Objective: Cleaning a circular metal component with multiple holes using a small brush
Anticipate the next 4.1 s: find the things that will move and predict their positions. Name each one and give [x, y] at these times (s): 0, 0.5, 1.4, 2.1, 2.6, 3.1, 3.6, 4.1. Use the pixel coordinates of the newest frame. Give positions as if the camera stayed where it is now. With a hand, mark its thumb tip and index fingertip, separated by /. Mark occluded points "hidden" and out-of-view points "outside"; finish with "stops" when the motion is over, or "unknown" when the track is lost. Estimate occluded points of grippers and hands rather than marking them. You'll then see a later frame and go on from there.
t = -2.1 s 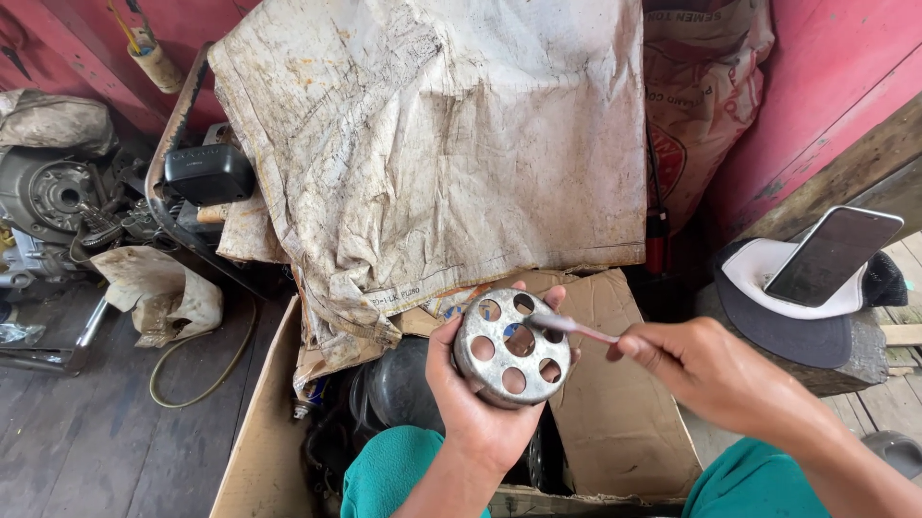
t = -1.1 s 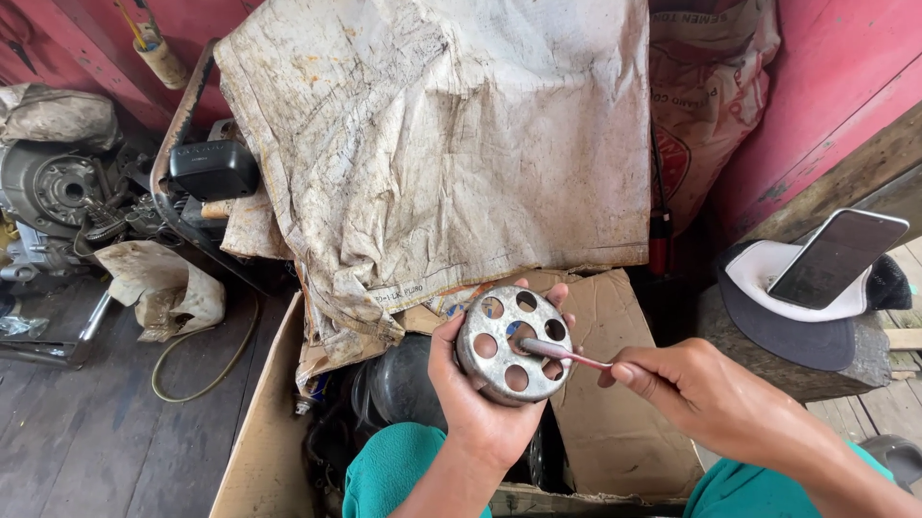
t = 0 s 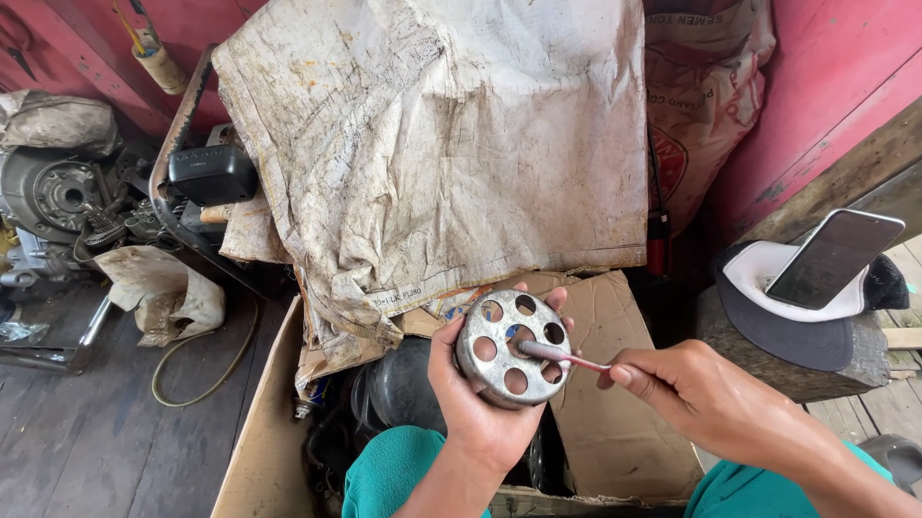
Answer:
pink toothbrush: [588, 364] [593, 346] [595, 344] [597, 344] [584, 363] [590, 332] [577, 375] [590, 353]
right hand: [615, 376]/[624, 399] [620, 360]/[634, 382] [622, 358]/[635, 382] [623, 357]/[640, 383] [614, 377]/[626, 401] [624, 344]/[613, 363] [608, 389]/[634, 417] [622, 372]/[650, 397]

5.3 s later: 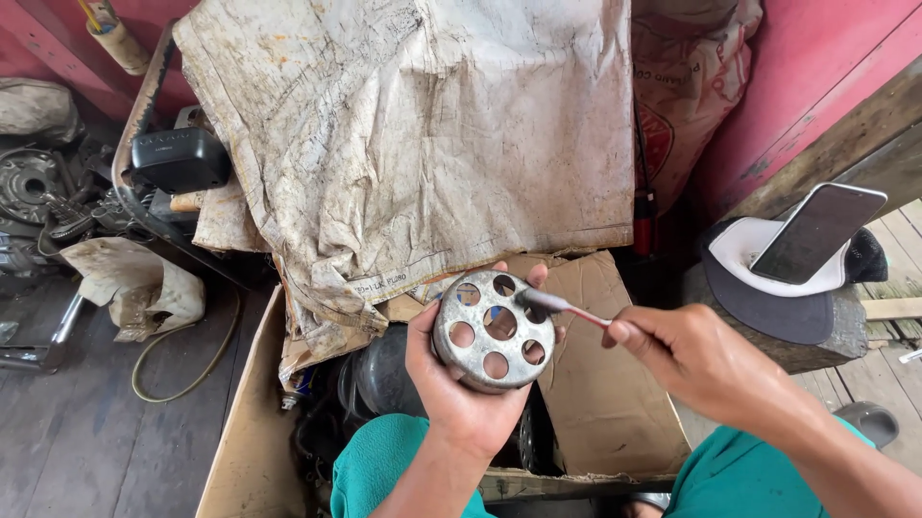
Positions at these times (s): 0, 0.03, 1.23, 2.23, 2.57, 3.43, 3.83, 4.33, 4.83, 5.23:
round metal drum with holes: [497, 328] [495, 328] [497, 330] [495, 327] [490, 328] [492, 327] [491, 328] [492, 327] [476, 325] [467, 320]
pink toothbrush: [588, 317] [583, 325] [567, 369] [562, 370] [564, 363] [565, 351] [575, 332] [564, 366] [579, 323] [576, 333]
left hand: [434, 305]/[500, 267] [434, 305]/[498, 268] [436, 303]/[501, 268] [435, 301]/[497, 270] [431, 303]/[492, 269] [430, 303]/[492, 268] [430, 302]/[492, 268] [430, 303]/[492, 266] [410, 305]/[477, 271] [401, 305]/[471, 266]
right hand: [613, 341]/[610, 361] [612, 342]/[609, 361] [593, 382]/[610, 403] [591, 382]/[601, 405] [594, 370]/[601, 393] [593, 363]/[602, 388] [603, 346]/[601, 365] [591, 379]/[603, 401] [611, 337]/[605, 360] [605, 350]/[602, 371]

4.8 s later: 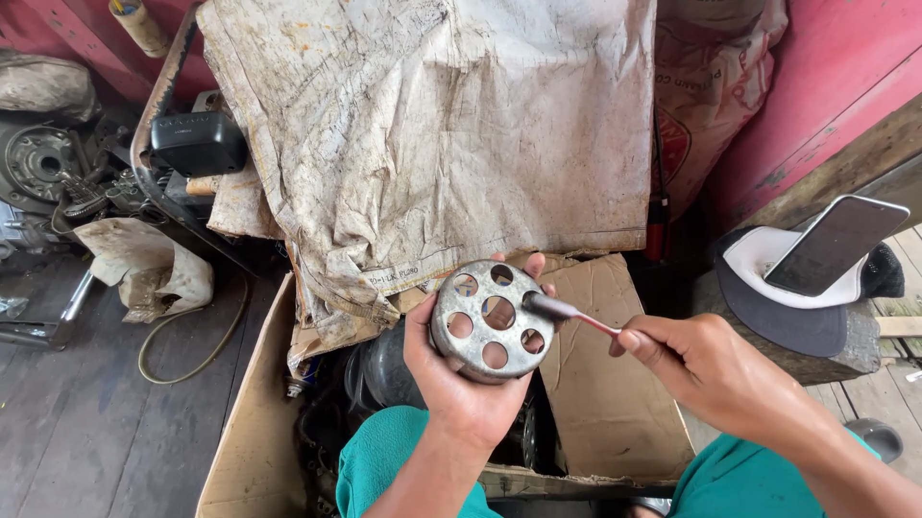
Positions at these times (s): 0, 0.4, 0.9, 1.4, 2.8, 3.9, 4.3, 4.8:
pink toothbrush: [594, 324] [591, 333] [591, 340] [587, 344] [592, 330] [592, 325] [583, 346] [592, 328]
right hand: [627, 339]/[618, 362] [620, 351]/[615, 373] [622, 357]/[615, 378] [620, 362]/[617, 382] [620, 348]/[625, 369] [618, 345]/[630, 368] [612, 359]/[621, 384] [617, 345]/[622, 367]

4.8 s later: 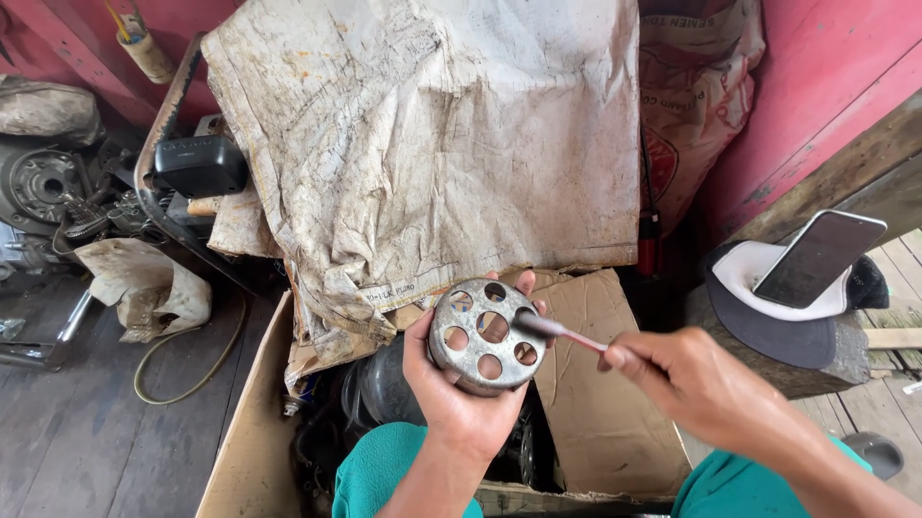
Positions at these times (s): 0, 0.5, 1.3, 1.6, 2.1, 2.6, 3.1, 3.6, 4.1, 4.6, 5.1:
pink toothbrush: [585, 341] [580, 359] [580, 357] [582, 351] [575, 372] [588, 341] [579, 356] [582, 351] [577, 368] [581, 354] [579, 353]
right hand: [609, 357]/[616, 379] [607, 375]/[608, 400] [606, 373]/[613, 396] [607, 366]/[615, 389] [601, 387]/[615, 411] [614, 356]/[608, 376] [603, 371]/[609, 397] [608, 367]/[606, 388] [601, 380]/[607, 402] [607, 371]/[606, 390] [601, 367]/[606, 392]

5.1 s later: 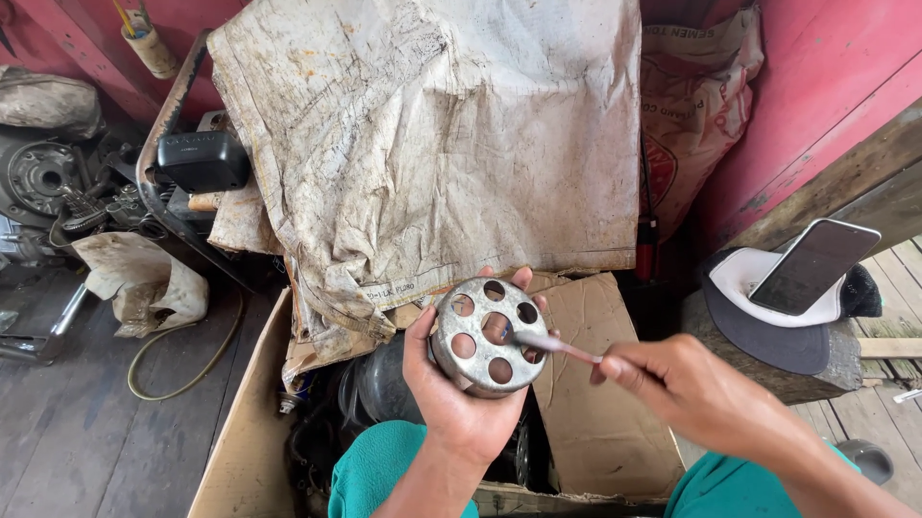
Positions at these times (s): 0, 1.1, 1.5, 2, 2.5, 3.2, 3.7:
pink toothbrush: [579, 354] [589, 338] [583, 357] [575, 364] [586, 342] [586, 338] [572, 368]
left hand: [432, 309]/[491, 278] [444, 309]/[502, 280] [446, 306]/[505, 278] [447, 305]/[509, 276] [450, 307]/[512, 279] [445, 309]/[508, 282] [442, 309]/[504, 281]
right hand: [601, 369]/[605, 394] [613, 355]/[652, 382] [607, 373]/[635, 396] [603, 375]/[627, 400] [609, 357]/[635, 383] [607, 354]/[632, 381] [596, 380]/[632, 408]

